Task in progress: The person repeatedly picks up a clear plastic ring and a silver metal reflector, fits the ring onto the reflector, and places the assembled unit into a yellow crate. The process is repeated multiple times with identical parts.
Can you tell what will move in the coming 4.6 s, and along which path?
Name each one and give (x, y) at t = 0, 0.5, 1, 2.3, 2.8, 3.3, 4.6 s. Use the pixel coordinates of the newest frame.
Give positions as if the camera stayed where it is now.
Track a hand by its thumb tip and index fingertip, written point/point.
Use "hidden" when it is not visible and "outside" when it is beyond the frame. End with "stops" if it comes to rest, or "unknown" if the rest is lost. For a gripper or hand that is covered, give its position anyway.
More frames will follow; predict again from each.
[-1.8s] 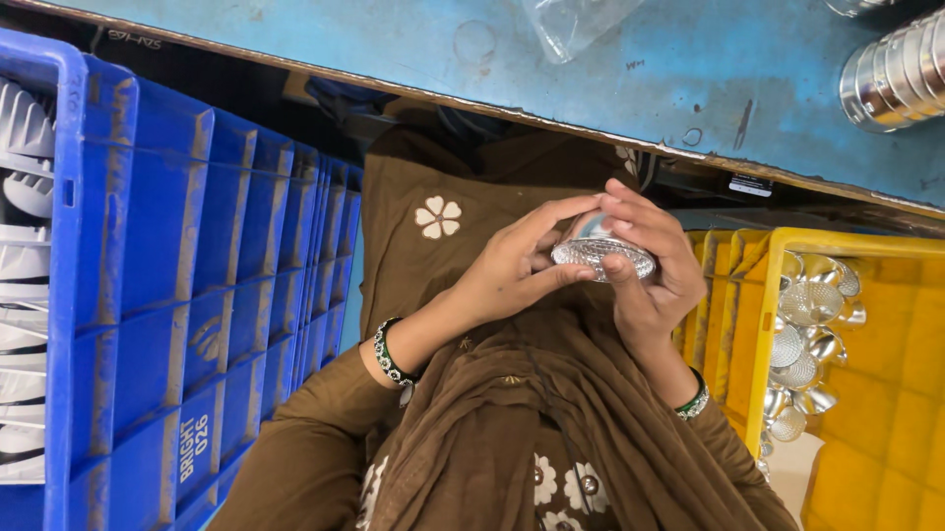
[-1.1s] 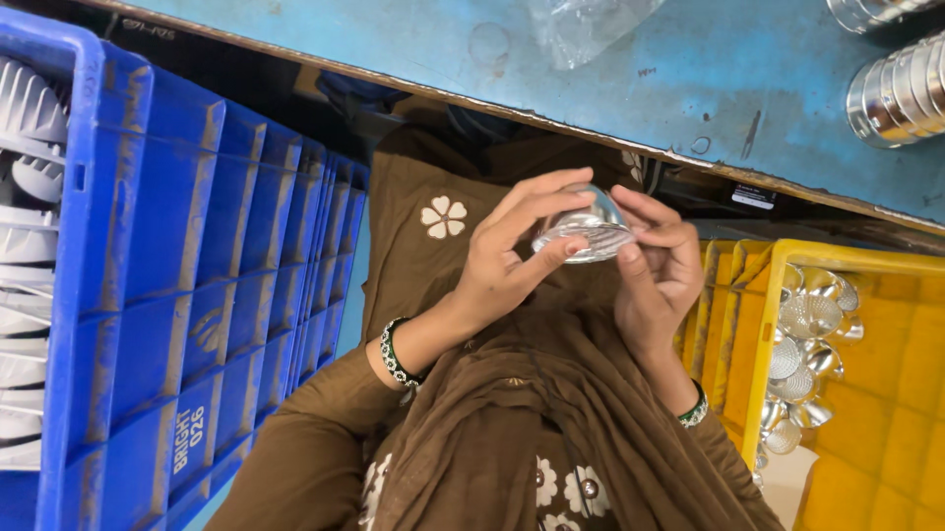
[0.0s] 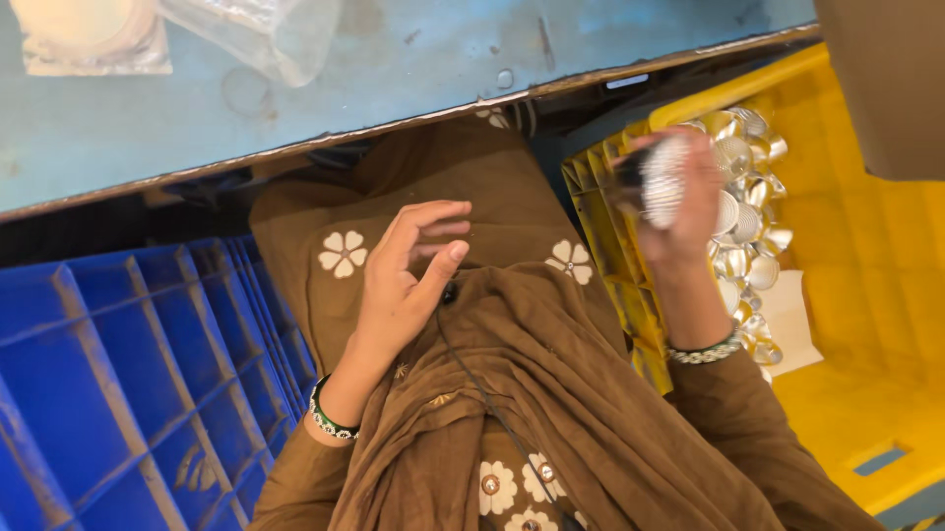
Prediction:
left hand: (462, 245)/(458, 206) (335, 224)/(330, 204) unknown
right hand: (693, 151)/(667, 142) (720, 175)/(729, 169) (668, 126)/(664, 120) unknown

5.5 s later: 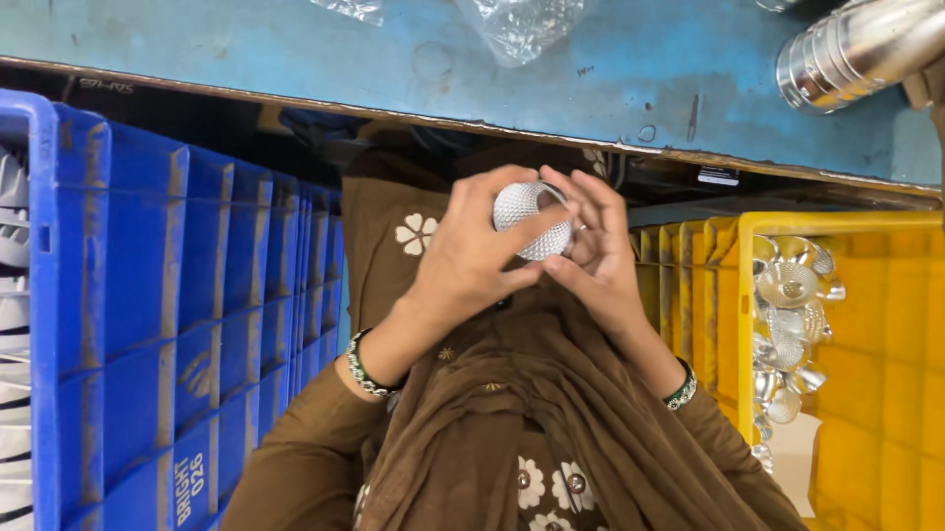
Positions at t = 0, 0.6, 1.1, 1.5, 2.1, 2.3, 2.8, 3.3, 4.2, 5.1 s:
silver metal reflector: (534, 220) (553, 240) (562, 229) (535, 249) (540, 257) (534, 231) (588, 233) (812, 268) hidden hidden
clear plastic ring: (530, 221) (554, 250) (566, 243) (536, 258) (540, 262) (534, 235) (586, 240) (814, 267) hidden hidden
left hand: (539, 261)/(564, 206) (548, 269)/(543, 195) (546, 257)/(533, 193) (543, 260)/(547, 220) (548, 258)/(553, 226) (529, 220)/(534, 188) (573, 241)/(580, 185) (509, 190)/(511, 156) outside outside
right hand: (552, 255)/(580, 182) (561, 253)/(564, 215) (595, 238)/(595, 214) (562, 257)/(575, 225) (563, 257)/(577, 227) (553, 251)/(568, 194) (603, 252)/(605, 190) (816, 272)/(834, 266) (764, 252)/(769, 242) (880, 72)/(935, 19)

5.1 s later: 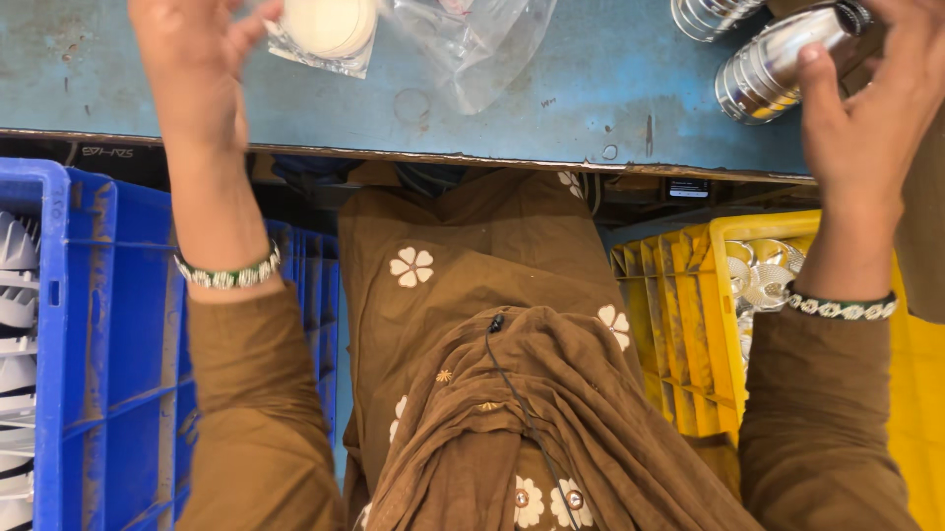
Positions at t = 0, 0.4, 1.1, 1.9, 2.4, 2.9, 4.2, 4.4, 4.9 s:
silver metal reflector: (827, 37) (816, 39) (727, 116) (567, 253) (567, 249) (572, 234) (538, 250) (540, 252) (514, 255)
clear plastic ring: hidden (403, 140) (457, 238) (516, 248) (510, 249) (495, 253) (512, 258) stops
left hand: outside (341, 144)/(394, 96) (436, 248)/(445, 193) (504, 286)/(518, 219) (504, 290)/(508, 214) (494, 287)/(492, 201) (526, 307)/(512, 232) (527, 309)/(511, 233) (519, 290)/(540, 251)
right hand: (823, 81)/(861, 33) (820, 69)/(854, 29) (794, 175)/(754, 146) (619, 224)/(565, 229) (611, 213)/(563, 220) (623, 209)/(594, 232) (555, 279)/(569, 261) (557, 280)/(570, 263) (522, 273)/(540, 216)

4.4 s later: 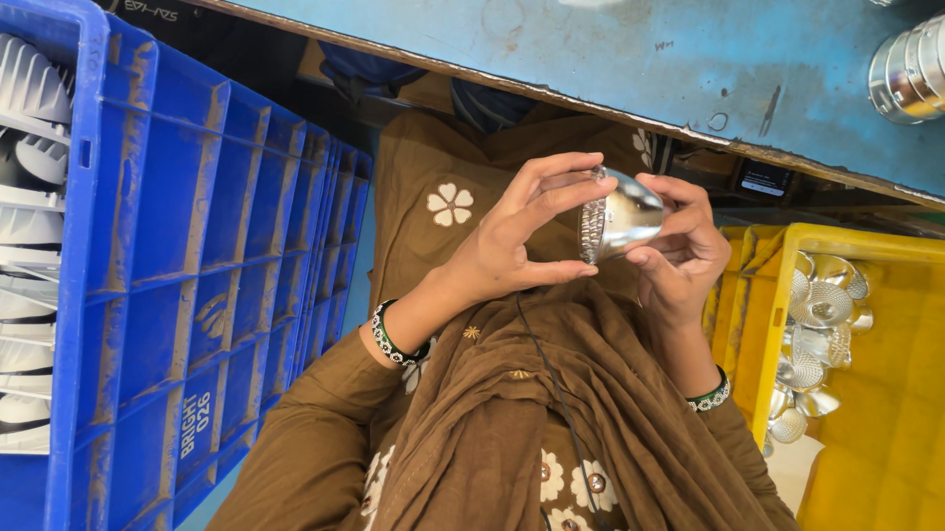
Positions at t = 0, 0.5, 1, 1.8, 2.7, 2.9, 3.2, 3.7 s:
silver metal reflector: (622, 215) (590, 213) (620, 217) (628, 226) (633, 217) (651, 215) (647, 224) (898, 323)
clear plastic ring: (594, 217) (585, 217) (619, 231) (628, 241) (633, 227) (654, 224) (648, 234) (906, 325)
left hand: (591, 276)/(605, 186) (581, 253)/(628, 214) (601, 249)/(601, 172) (606, 255)/(606, 191) (612, 249)/(617, 180) (619, 246)/(627, 180) (622, 253)/(637, 189) (632, 264)/(653, 187)
right hand: (630, 251)/(646, 237) (595, 235)/(630, 175) (625, 238)/(646, 182) (655, 244)/(658, 217) (657, 226)/(661, 179) (679, 222)/(673, 176) (676, 231)/(670, 190) (927, 329)/outside

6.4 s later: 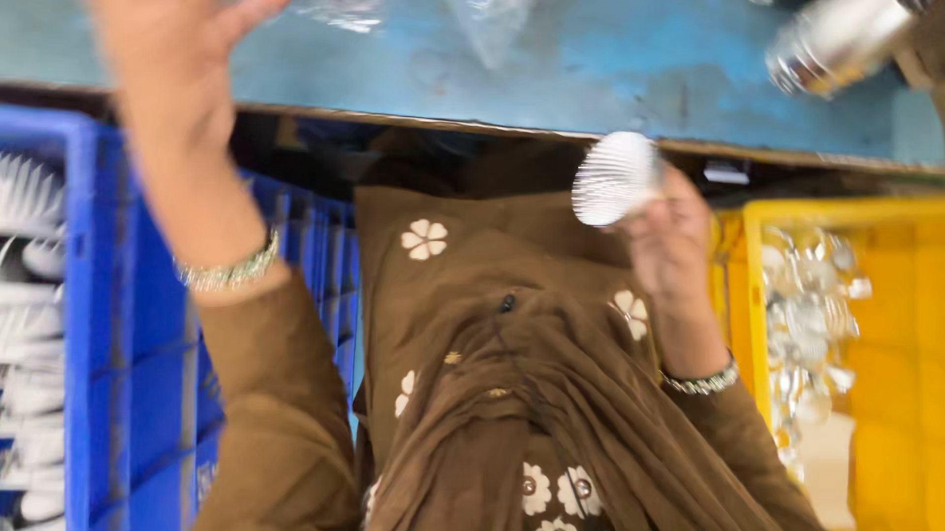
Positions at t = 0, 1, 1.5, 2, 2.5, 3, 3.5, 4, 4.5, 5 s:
silver metal reflector: (617, 180) (562, 224) (561, 231) (563, 232) (540, 226) (569, 234) (566, 250) (566, 243) (539, 257) (596, 231)
clear plastic ring: hidden (536, 229) (534, 238) (536, 234) (533, 227) (569, 238) (567, 259) (567, 251) (541, 262) (597, 236)
left hand: outside (547, 278)/(542, 187) (543, 283)/(540, 198) (545, 282)/(541, 199) (541, 274)/(552, 214) (558, 266)/(535, 183) (553, 268)/(555, 206) (550, 255)/(542, 204) (540, 259)/(546, 225) (551, 259)/(541, 190)
right hand: (659, 206)/(642, 168) (571, 257)/(588, 230) (569, 267)/(589, 239) (567, 269)/(586, 243) (552, 265)/(580, 192) (562, 243)/(583, 195) (566, 253)/(584, 227) (593, 235)/(608, 228) (554, 258)/(573, 228) (613, 225)/(627, 197)

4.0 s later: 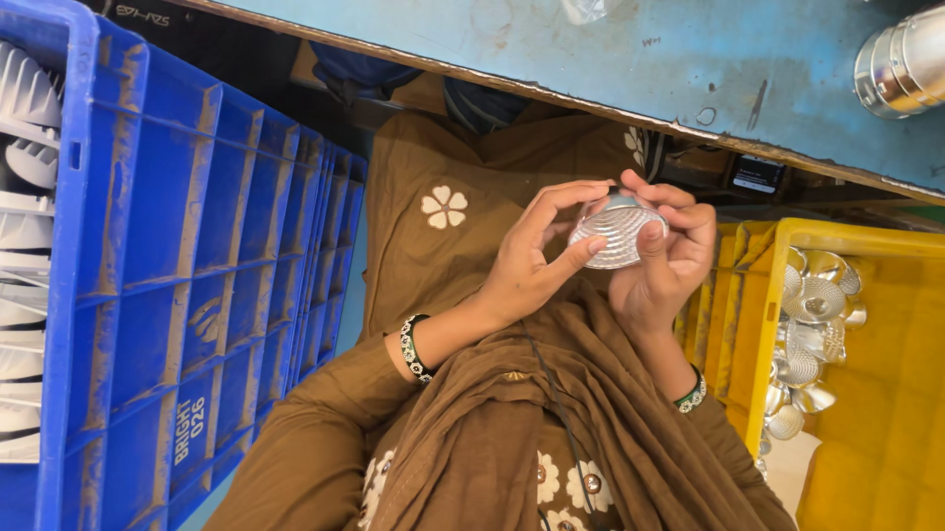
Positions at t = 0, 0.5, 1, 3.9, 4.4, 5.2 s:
silver metal reflector: (617, 229) (587, 239) (648, 221) hidden hidden hidden
silver metal reflector: hidden hidden hidden (709, 173) (683, 198) (629, 215)
clear plastic ring: (617, 237) (588, 245) (648, 227) hidden hidden hidden
clear plastic ring: hidden hidden hidden outside (532, 226) (571, 234)
left hand: (599, 239)/(600, 182) (590, 242)/(605, 206) (602, 243)/(602, 168) (342, 22)/outside (498, 241)/(553, 160) (592, 286)/(608, 195)
right hand: (649, 225)/(664, 220) (602, 243)/(627, 215) (670, 217)/(689, 191) (762, 202)/(734, 156) (735, 223)/(702, 193) (640, 255)/(677, 198)

